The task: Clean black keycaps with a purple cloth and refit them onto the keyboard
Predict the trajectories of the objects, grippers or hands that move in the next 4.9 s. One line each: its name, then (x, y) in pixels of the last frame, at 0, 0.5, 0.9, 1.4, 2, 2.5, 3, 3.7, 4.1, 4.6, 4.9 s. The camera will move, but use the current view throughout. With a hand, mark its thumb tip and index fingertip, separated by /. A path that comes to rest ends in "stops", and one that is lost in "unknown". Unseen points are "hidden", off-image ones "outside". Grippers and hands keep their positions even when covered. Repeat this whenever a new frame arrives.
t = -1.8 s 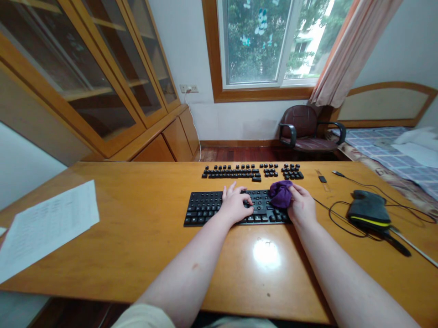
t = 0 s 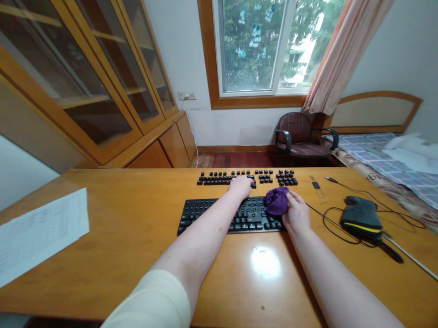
purple cloth: (276, 201) (275, 202) (269, 203) (262, 212) (264, 214) stops
wide black keycap: (253, 185) (255, 187) (249, 201) (255, 204) (255, 207) (256, 207) (257, 207) (258, 205) (256, 209) (257, 208) (260, 202)
left hand: (252, 188)/(254, 184) (255, 191)/(256, 188) (252, 204)/(248, 197) (255, 212)/(258, 199) (258, 212)/(258, 203) (259, 212)/(252, 213) (262, 212)/(249, 212) (259, 210)/(254, 211) (257, 211)/(258, 207) (257, 210)/(257, 211) (255, 206)/(253, 203)
right hand: (286, 192)/(286, 190) (285, 193)/(285, 191) (277, 197)/(276, 194) (261, 206)/(260, 195) (268, 201)/(260, 198) (260, 210)/(258, 197) (262, 206)/(257, 200) (265, 202)/(259, 195) (259, 209)/(259, 202) (263, 204)/(259, 199) (270, 199)/(261, 194)

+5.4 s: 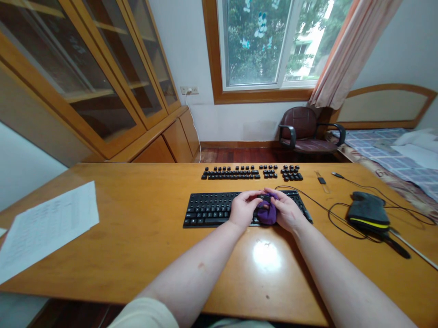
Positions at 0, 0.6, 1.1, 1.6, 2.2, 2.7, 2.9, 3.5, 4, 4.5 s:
purple cloth: (268, 211) (271, 212) (274, 200) (268, 206) (270, 208) hidden hidden hidden hidden hidden
wide black keycap: (264, 201) (267, 199) (257, 198) (260, 200) (264, 203) (254, 195) (263, 196) (260, 203) stops
left hand: (262, 200)/(262, 193) (267, 205)/(266, 197) (262, 200)/(264, 191) (263, 205)/(268, 201) (266, 206)/(269, 198) (258, 199)/(259, 192) (258, 200)/(259, 193) (256, 206)/(258, 203) stops
right hand: (271, 198)/(266, 190) (274, 193)/(270, 193) (288, 190)/(276, 182) (267, 200)/(265, 192) (272, 197)/(270, 192) unknown

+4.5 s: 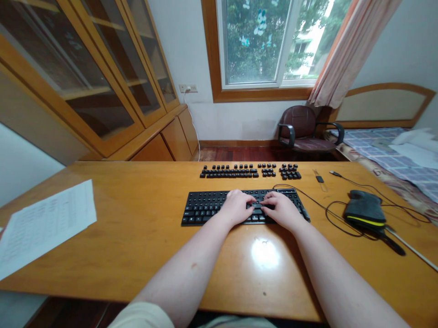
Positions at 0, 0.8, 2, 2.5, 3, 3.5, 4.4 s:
purple cloth: hidden hidden (277, 200) (320, 199) hidden hidden (278, 206)
black keyboard: (243, 207) (243, 207) (241, 207) (230, 206) stops
small black keycap: (284, 177) (284, 177) (284, 177) (284, 177) (285, 177) (286, 180) (263, 194)
left hand: (254, 207)/(257, 203) (253, 208)/(252, 206) (264, 226)/(261, 206) (262, 223)/(253, 205) (272, 212)/(269, 215) (268, 206)/(267, 210) (265, 196)/(263, 191)
right hand: (264, 207)/(259, 205) (264, 207)/(262, 207) (290, 194)/(286, 184) (319, 180)/(314, 181) (288, 179)/(286, 175) (285, 181)/(285, 179) (278, 203)/(276, 192)

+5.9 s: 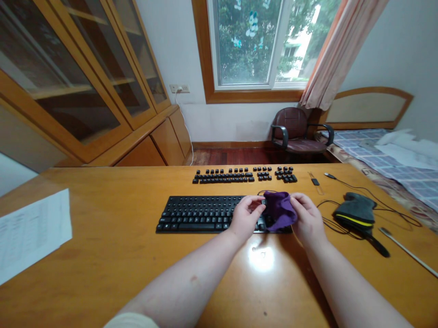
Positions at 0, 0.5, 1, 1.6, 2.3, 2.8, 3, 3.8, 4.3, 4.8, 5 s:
purple cloth: (279, 210) (268, 215) (267, 213) (267, 213) (264, 217) (265, 218) (267, 219) (267, 217) (268, 222) (268, 224) (271, 220)
small black keycap: (264, 201) hidden hidden (267, 211) (269, 210) (268, 211) (269, 211) (267, 210) (268, 213) (268, 213) (271, 209)
left hand: (263, 206)/(264, 200) (264, 214)/(270, 208) (265, 216)/(272, 210) (266, 214)/(267, 209) (267, 214)/(271, 209) (264, 212)/(267, 211) (266, 212)/(268, 212) (267, 214)/(264, 208) (272, 218)/(263, 215) (273, 220)/(265, 209) (270, 214)/(270, 206)
right hand: (290, 200)/(288, 201) (266, 212)/(268, 207) (268, 210)/(266, 213) (269, 214)/(264, 203) (271, 211)/(267, 206) (270, 213)/(268, 208) (272, 211)/(271, 207) (272, 207)/(265, 203) (270, 210)/(264, 209) (270, 208)/(266, 208) (274, 205)/(268, 204)

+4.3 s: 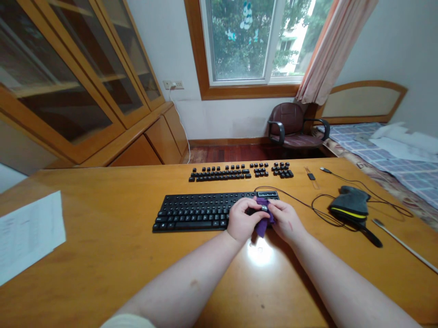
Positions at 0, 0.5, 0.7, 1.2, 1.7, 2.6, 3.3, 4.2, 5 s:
purple cloth: (264, 218) (264, 219) (267, 216) (263, 215) (263, 216) (264, 210) (287, 206) hidden (299, 201)
small black keycap: (264, 209) (264, 209) (267, 204) (263, 205) (263, 206) (262, 199) (261, 202) (265, 209) (264, 209)
left hand: (268, 213)/(259, 211) (269, 215)/(261, 205) (266, 210)/(266, 201) (263, 207)/(261, 205) (262, 208)/(260, 207) (259, 203)/(263, 196) (262, 207)/(264, 200) (266, 214)/(265, 207) (259, 212)/(265, 212)
right hand: (266, 206)/(260, 205) (266, 204)/(262, 204) (270, 201)/(265, 200) (265, 206)/(262, 202) (266, 205)/(263, 203) (268, 204)/(267, 200) (309, 194)/(311, 194) (270, 210)/(265, 207) (270, 211)/(267, 209)

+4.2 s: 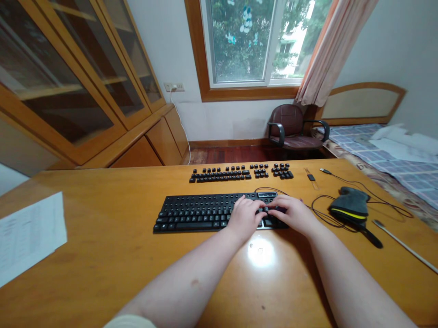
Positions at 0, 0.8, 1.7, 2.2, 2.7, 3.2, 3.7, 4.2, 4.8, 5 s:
left hand: (266, 215)/(266, 208) (259, 213)/(266, 213) (260, 213)/(265, 209) (255, 212)/(263, 210) (255, 213)/(263, 210) (255, 213)/(263, 210) (257, 214)/(266, 211) (257, 214)/(265, 213) (258, 216)/(265, 215) (269, 222)/(264, 213)

